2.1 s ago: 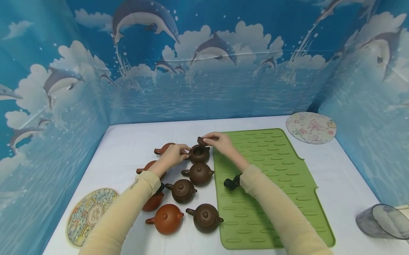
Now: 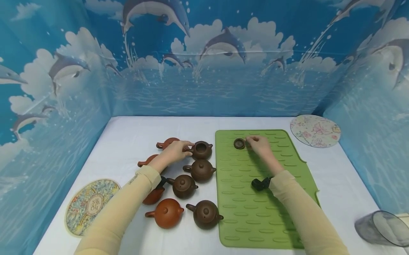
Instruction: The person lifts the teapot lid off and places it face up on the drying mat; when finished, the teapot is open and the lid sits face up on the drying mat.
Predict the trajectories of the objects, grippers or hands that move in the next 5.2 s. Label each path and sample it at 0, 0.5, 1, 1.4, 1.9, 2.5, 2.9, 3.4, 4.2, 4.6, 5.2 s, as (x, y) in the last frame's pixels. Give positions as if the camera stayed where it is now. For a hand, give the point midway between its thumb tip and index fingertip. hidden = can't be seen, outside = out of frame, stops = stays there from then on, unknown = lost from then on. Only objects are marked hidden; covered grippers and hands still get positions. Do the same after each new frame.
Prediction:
dark brown teapot lid: (201, 166) (201, 166) (201, 166) (201, 167) (201, 166) (220, 155) (243, 149) (244, 158) stops
left hand: (200, 149) (193, 156) (195, 164) (198, 166) (198, 165) (198, 165) (198, 165) (198, 166) (198, 165) (191, 163) (179, 179)
right hand: (253, 138) (234, 143) (209, 160) (205, 166) (205, 165) (229, 151) (250, 146) (254, 152) (254, 153) (250, 149) (195, 167)

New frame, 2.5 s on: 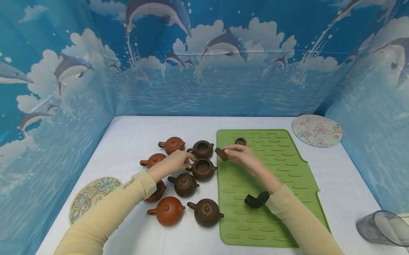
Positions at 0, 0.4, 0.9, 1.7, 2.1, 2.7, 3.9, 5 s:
dark brown teapot lid: (221, 154) (244, 148) (245, 158) stops
dark brown teapot lid: (184, 181) (184, 181) (184, 181) (184, 181) (184, 181) (184, 181) (184, 180) (249, 171)
left hand: (199, 164) (199, 164) (199, 164) (199, 164) (192, 162) (181, 177) stops
right hand: (230, 150) (251, 146) (256, 151) (255, 153) (251, 148) (196, 165) (189, 179) (256, 168)

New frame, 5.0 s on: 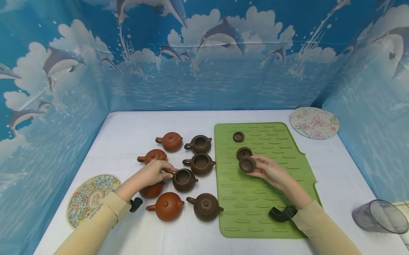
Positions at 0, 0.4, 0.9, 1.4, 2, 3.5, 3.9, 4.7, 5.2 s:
dark brown teapot lid: (247, 165) (247, 168) (247, 176) stops
dark brown teapot lid: (206, 204) (206, 204) (206, 204) (206, 204) (206, 204) (206, 203) (219, 186) (259, 133) (259, 136)
left hand: (182, 174) (181, 175) (181, 174) (181, 174) (193, 182) (204, 202) stops
right hand: (254, 162) (255, 163) (254, 170) (255, 168) (243, 167) (210, 207) (227, 181) (269, 129) (270, 130)

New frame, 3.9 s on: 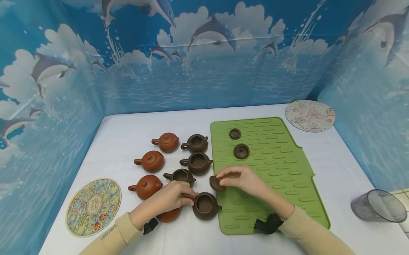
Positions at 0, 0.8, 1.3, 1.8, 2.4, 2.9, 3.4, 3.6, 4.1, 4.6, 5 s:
dark brown teapot lid: (217, 184) (255, 129) (255, 132) stops
red clay teapot lid: (165, 205) (165, 205) (165, 205) (165, 205) (165, 205) (165, 205) (165, 205) (164, 204) (165, 205) (165, 205) (177, 190)
left hand: (203, 201) (202, 200) (203, 199) (203, 199) (197, 192) (170, 200) (164, 204) stops
right hand: (224, 179) (264, 125) (266, 125) (266, 126) (263, 126) (215, 161) (177, 197) (171, 202) (168, 206) (168, 204) (184, 184)

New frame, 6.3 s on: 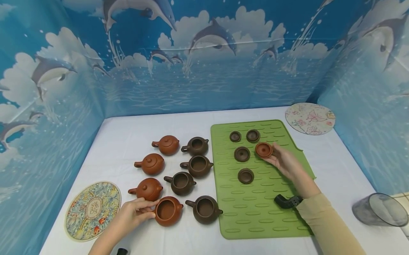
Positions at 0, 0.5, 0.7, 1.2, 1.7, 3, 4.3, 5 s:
red clay teapot lid: (146, 187) (146, 187) (146, 187) (146, 187) (146, 187) (146, 188) (237, 166) (270, 169)
left hand: (163, 211) (163, 210) (164, 211) (155, 202) (141, 184) (145, 188) stops
right hand: (273, 144) (272, 147) (272, 146) (262, 139) (197, 154) (149, 189) (245, 162) (278, 163)

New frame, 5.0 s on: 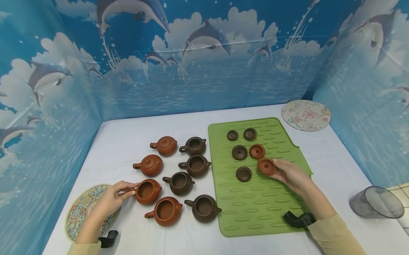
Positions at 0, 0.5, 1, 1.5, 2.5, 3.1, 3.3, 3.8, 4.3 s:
small red clay teapot lid: (149, 162) (149, 162) (149, 162) (149, 162) (149, 162) (148, 163) (149, 163) (148, 161) (180, 147)
left hand: (144, 188) (144, 188) (144, 188) (140, 178) (149, 161) stops
right hand: (274, 161) (273, 165) (274, 161) (246, 151) (156, 157) (152, 161) (153, 162) (153, 159) (189, 144)

